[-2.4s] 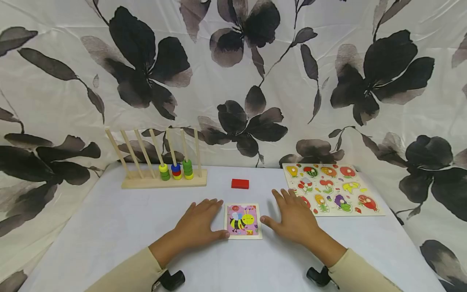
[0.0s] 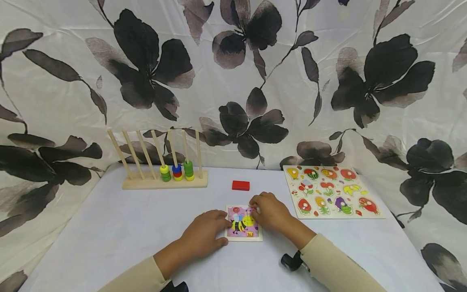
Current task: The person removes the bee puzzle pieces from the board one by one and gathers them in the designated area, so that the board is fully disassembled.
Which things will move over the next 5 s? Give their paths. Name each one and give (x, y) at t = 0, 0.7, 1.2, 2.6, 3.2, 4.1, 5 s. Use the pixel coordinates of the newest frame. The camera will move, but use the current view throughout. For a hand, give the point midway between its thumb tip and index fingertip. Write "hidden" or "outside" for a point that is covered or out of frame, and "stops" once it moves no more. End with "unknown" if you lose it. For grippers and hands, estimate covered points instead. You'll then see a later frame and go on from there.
pink jigsaw piece with red flower: (235, 212) (235, 212) (233, 213) (234, 211) (250, 211) (271, 222) (287, 228)
left hand: (223, 232) (223, 234) (234, 249) unknown
right hand: (243, 210) (228, 211) (229, 211) (228, 211) (242, 211) (266, 221) (282, 228)

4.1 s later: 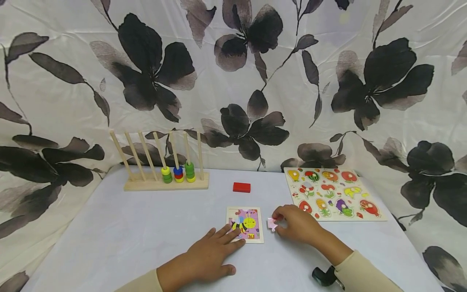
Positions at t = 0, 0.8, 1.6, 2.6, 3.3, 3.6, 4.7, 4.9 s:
pink jigsaw piece with red flower: (272, 224) (288, 230) (290, 232) hidden hidden hidden hidden hidden
right hand: (267, 223) (283, 229) (285, 232) (264, 220) (246, 214) (241, 213) stops

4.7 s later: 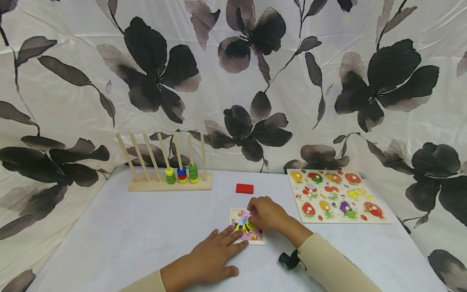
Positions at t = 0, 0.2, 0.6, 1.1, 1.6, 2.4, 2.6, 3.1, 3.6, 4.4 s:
pink jigsaw edge piece: (246, 214) (246, 214) (246, 213) (246, 213) (249, 212) (267, 216) (273, 218) (287, 223) (298, 226) (310, 232)
right hand: (243, 214) (242, 214) (241, 214) (240, 214) (243, 213) (263, 218) (268, 219) (281, 223) (293, 226) (303, 232)

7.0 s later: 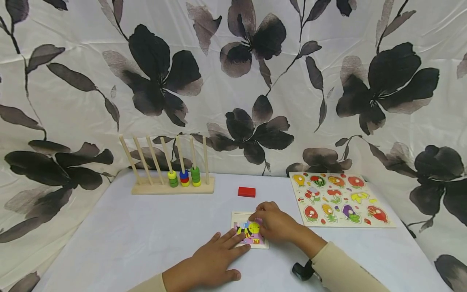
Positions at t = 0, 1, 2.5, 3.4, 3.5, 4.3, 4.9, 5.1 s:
pink jigsaw corner piece with yellow tab: (258, 220) (258, 219) (294, 227) (321, 235) (323, 236) (330, 239) stops
right hand: (248, 223) (249, 221) (285, 224) (312, 233) (313, 234) (318, 239) (312, 233) (305, 229)

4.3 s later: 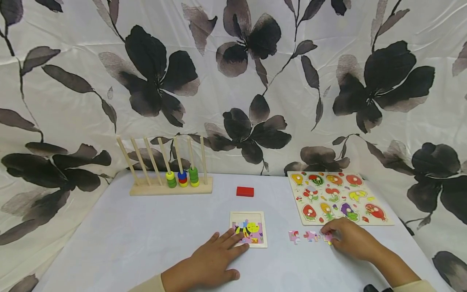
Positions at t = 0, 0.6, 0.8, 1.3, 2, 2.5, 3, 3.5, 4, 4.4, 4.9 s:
jigsaw piece with bee tail and wing: (237, 227) (237, 227) (237, 227) (237, 227) (237, 227) (238, 228) (238, 229) (238, 228) (238, 227) (239, 226) (248, 226)
right hand: (317, 238) (310, 232) (303, 228) (276, 220) (243, 224) (234, 227) (234, 227) (234, 227) (233, 226) (233, 226) (244, 225)

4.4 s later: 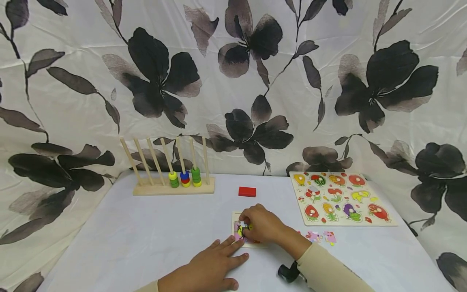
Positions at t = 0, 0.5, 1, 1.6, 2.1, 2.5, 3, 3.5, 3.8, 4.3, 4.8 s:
jigsaw piece with bee tail and wing: (241, 226) (250, 226) (265, 227) (279, 230) (289, 233) (296, 240) (300, 248) (301, 253) (301, 253) (301, 254) (300, 257)
right hand: (235, 226) (246, 225) (260, 226) (275, 229) (285, 233) (291, 240) (295, 249) (295, 253) (295, 254) (295, 253) (278, 239)

